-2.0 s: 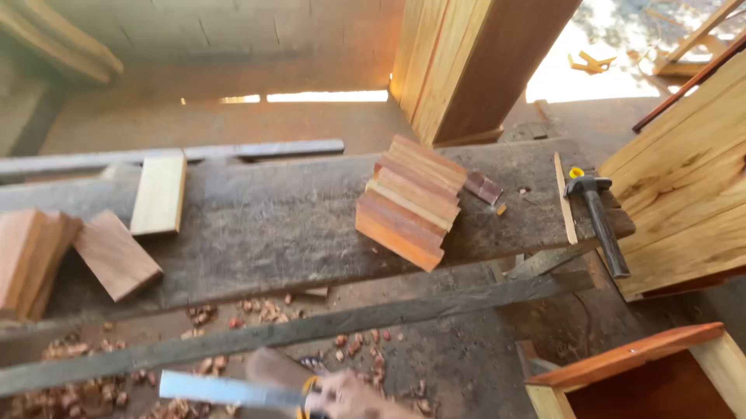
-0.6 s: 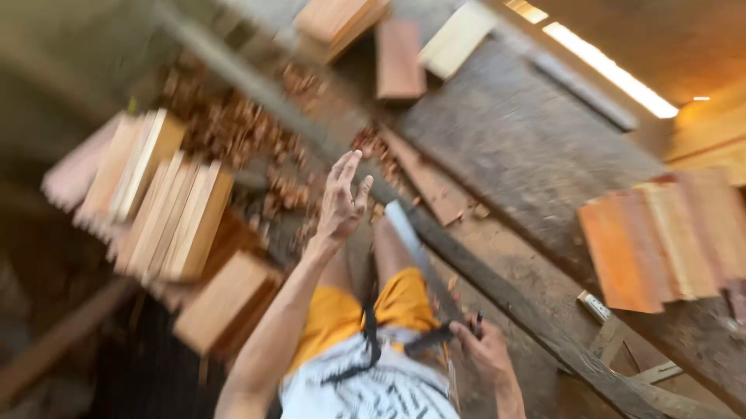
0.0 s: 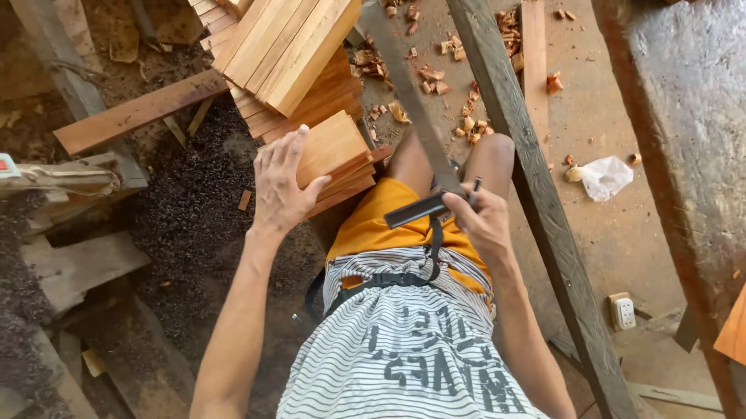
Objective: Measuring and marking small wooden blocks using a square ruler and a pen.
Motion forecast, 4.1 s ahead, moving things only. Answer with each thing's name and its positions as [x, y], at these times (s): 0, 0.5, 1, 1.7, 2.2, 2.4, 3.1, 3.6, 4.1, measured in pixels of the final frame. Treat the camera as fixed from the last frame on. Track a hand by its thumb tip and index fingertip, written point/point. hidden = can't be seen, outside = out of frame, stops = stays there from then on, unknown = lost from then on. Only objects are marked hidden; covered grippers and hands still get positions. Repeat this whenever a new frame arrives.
steel try square with black handle: [420, 122] [397, 107] [453, 146] [311, 155] [300, 139] [302, 138] [303, 137] [301, 137] [300, 131]
pen with black cap: [476, 190] [455, 169] [495, 212] [375, 184] [370, 171] [369, 171] [370, 170] [371, 167] [393, 170]
light orange wooden block: [321, 151] [307, 161] [308, 189] [316, 185] [313, 183] stops
left hand: [330, 184]/[302, 129] [327, 161]/[278, 114] [285, 99]/[251, 17] [354, 205]/[315, 156] [355, 210]/[350, 179] [357, 209]/[350, 179] [355, 205]/[349, 174] stops
right hand: [448, 199]/[449, 206] [426, 181]/[423, 184] [471, 214]/[468, 219] [361, 199]/[365, 207] [355, 185]/[350, 191] [356, 184]/[350, 190] [354, 182]/[351, 188] [354, 182]/[350, 188] [372, 164]/[367, 174]

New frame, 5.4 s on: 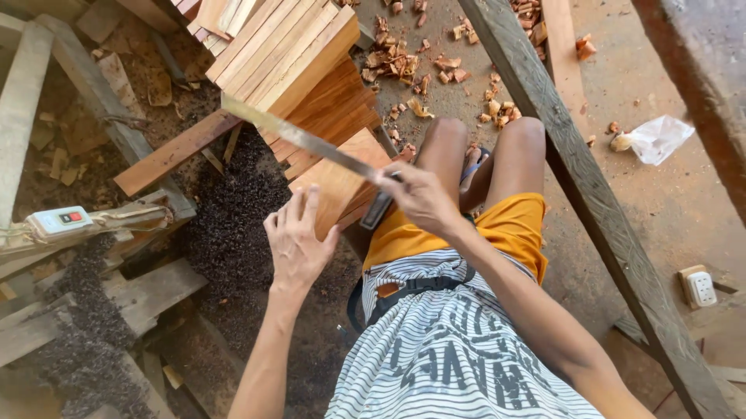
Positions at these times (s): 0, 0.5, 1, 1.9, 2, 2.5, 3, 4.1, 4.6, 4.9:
steel try square with black handle: [321, 148] [464, 170] [488, 195] [365, 192] [361, 186] [360, 179] [363, 179] [420, 148] [366, 193] [367, 194]
pen with black cap: [394, 177] [515, 246] [487, 252] [416, 182] [415, 199] [382, 173] [383, 172] [468, 204] [429, 225] [389, 165]
light orange wooden block: [326, 192] [336, 179] [341, 184] [340, 201] [329, 192] [329, 186] [330, 186] [328, 184] [323, 177] [328, 176]
left hand: [342, 228]/[311, 181] [346, 198]/[327, 166] [363, 212]/[348, 188] [323, 190]/[311, 179] [325, 189]/[313, 178] [332, 191]/[318, 172] [331, 191]/[319, 171] [329, 206]/[316, 184] [323, 190]/[312, 172] [330, 191]/[317, 169]
right hand: [380, 183]/[379, 176] [474, 235]/[473, 216] [450, 243]/[453, 218] [393, 182]/[397, 191] [406, 163]/[403, 173] [379, 174]/[372, 163] [381, 172]/[371, 160] [442, 185]/[435, 198] [404, 218]/[404, 231] [367, 162]/[359, 153]

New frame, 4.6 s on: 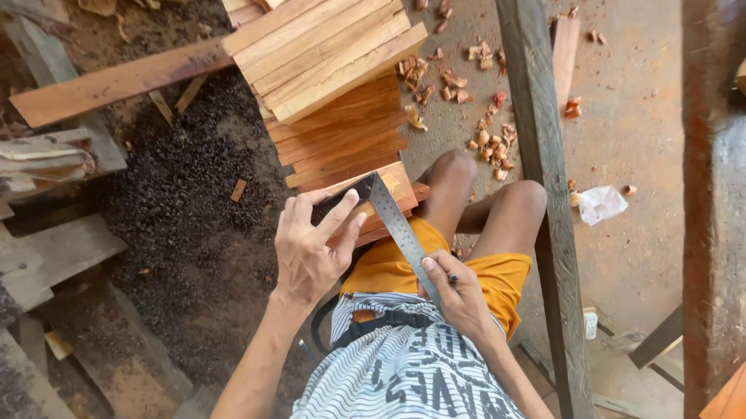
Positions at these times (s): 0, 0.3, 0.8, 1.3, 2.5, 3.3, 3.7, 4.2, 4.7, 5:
steel try square with black handle: [400, 228] [411, 240] [418, 241] stops
pen with black cap: [451, 278] [437, 208] [440, 195] [445, 193] [465, 216] [436, 211] [447, 195] [442, 216] [456, 205] [441, 218]
right hand: [427, 262]/[420, 273] [413, 196]/[406, 181] [407, 186]/[398, 175] [419, 184]/[414, 170] [465, 204]/[443, 192] [438, 201]/[431, 175] [448, 198]/[440, 171] [435, 217]/[432, 194] [449, 204]/[446, 183] [430, 219]/[429, 197]

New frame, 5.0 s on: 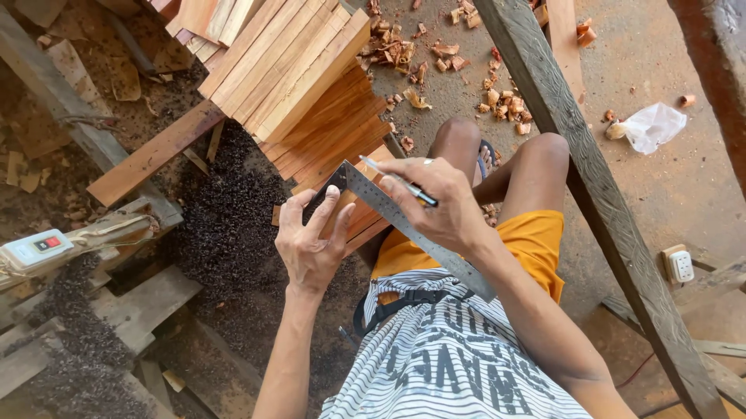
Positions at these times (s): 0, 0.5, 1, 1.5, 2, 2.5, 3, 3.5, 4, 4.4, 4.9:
steel try square with black handle: [400, 218] [387, 215] [474, 166] [501, 169] [371, 175] [363, 174] [359, 171] [356, 172] stops
pen with black cap: [399, 182] [473, 259] [508, 260] [517, 225] [424, 175] [419, 158] [426, 164] [427, 162] [424, 161] [424, 159] [375, 155]
light orange wooden block: [344, 192] [340, 188] [326, 174] [344, 197] [344, 197] [339, 188] [345, 188] [348, 191] [348, 191] [349, 191] [341, 188]
left hand: [348, 207]/[332, 186] [327, 237]/[308, 225] [338, 187]/[317, 172] [389, 248]/[398, 234] [314, 189]/[304, 168] [323, 176]/[308, 160] [322, 179]/[306, 165] [329, 183]/[308, 166] [328, 184]/[308, 168] [327, 182]/[308, 167] [329, 186]/[311, 172]
right hand: [388, 186]/[380, 165] [437, 241]/[426, 236] [478, 237]/[472, 232] [479, 221]/[480, 212] [404, 177]/[408, 162] [392, 169]/[398, 169] [400, 175]/[403, 175] [403, 173]/[405, 172] [398, 170]/[399, 167] [398, 168]/[399, 162] [365, 154]/[365, 144]

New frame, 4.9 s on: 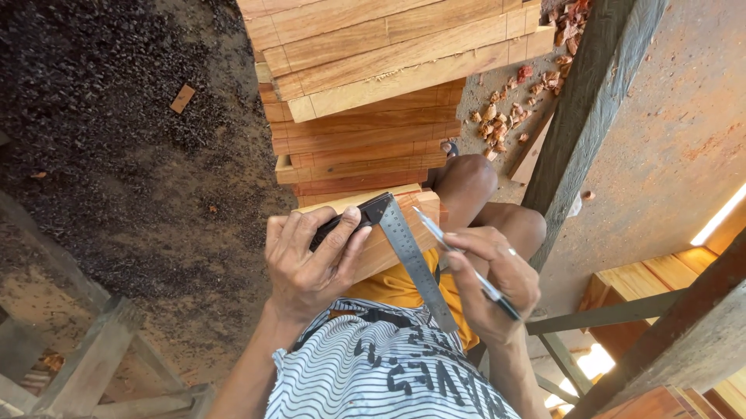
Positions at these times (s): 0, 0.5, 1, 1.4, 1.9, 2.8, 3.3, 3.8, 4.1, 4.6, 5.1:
steel try square with black handle: [411, 251] [417, 257] [410, 270] [521, 282] [553, 307] [491, 291] [486, 302] [487, 295] [490, 297] [489, 296] [498, 292]
pen with black cap: [466, 263] [455, 269] [527, 332] [508, 363] hidden hidden hidden hidden hidden hidden hidden
light orange wooden block: [375, 239] [378, 240] [363, 247] [363, 247] [383, 194] [466, 235] [591, 318] [508, 263] [517, 272] [507, 266] [485, 219]
left hand: [365, 233]/[356, 211] [368, 230]/[359, 212] [357, 237]/[345, 218] [475, 386]/[483, 370] [369, 223]/[379, 170] [426, 242]/[492, 234] [527, 302]/[622, 328] [463, 271]/[527, 254] [474, 280]/[535, 262] [469, 279]/[522, 254] [453, 244]/[471, 201]
right hand: [453, 253]/[454, 234] [435, 262]/[438, 246] [507, 295]/[486, 288] [471, 346]/[468, 320] [518, 345]/[504, 332] [470, 317]/[467, 322] [460, 331]/[457, 335] [458, 326]/[460, 328] [458, 326]/[458, 333] [459, 325]/[460, 326] [470, 324]/[464, 332]

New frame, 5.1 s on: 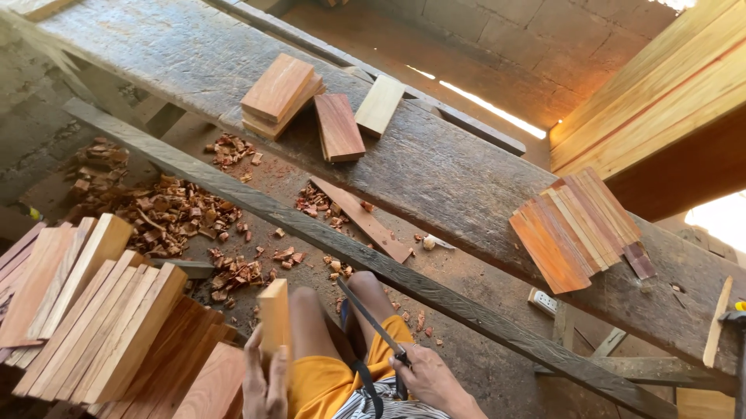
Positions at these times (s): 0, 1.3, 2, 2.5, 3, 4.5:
steel try square with black handle: [375, 324] [203, 353] [207, 364] [205, 361] [200, 361] [351, 296]
pen with black cap: hidden [289, 350] [285, 353] [287, 348] [294, 334] hidden
light orange wooden block: [275, 322] [232, 375] [240, 380] [238, 376] [235, 378] [252, 306]
left hand: [278, 353]/[262, 327] [289, 387]/[233, 359] [285, 384]/[258, 364] [284, 384]/[257, 361] [279, 384]/[255, 361] [275, 322]/[238, 305]
right hand: [393, 360]/[405, 368] [274, 368]/[281, 374] [272, 364]/[273, 373] [272, 363]/[269, 370] [277, 339]/[274, 345] [385, 318]/[387, 325]

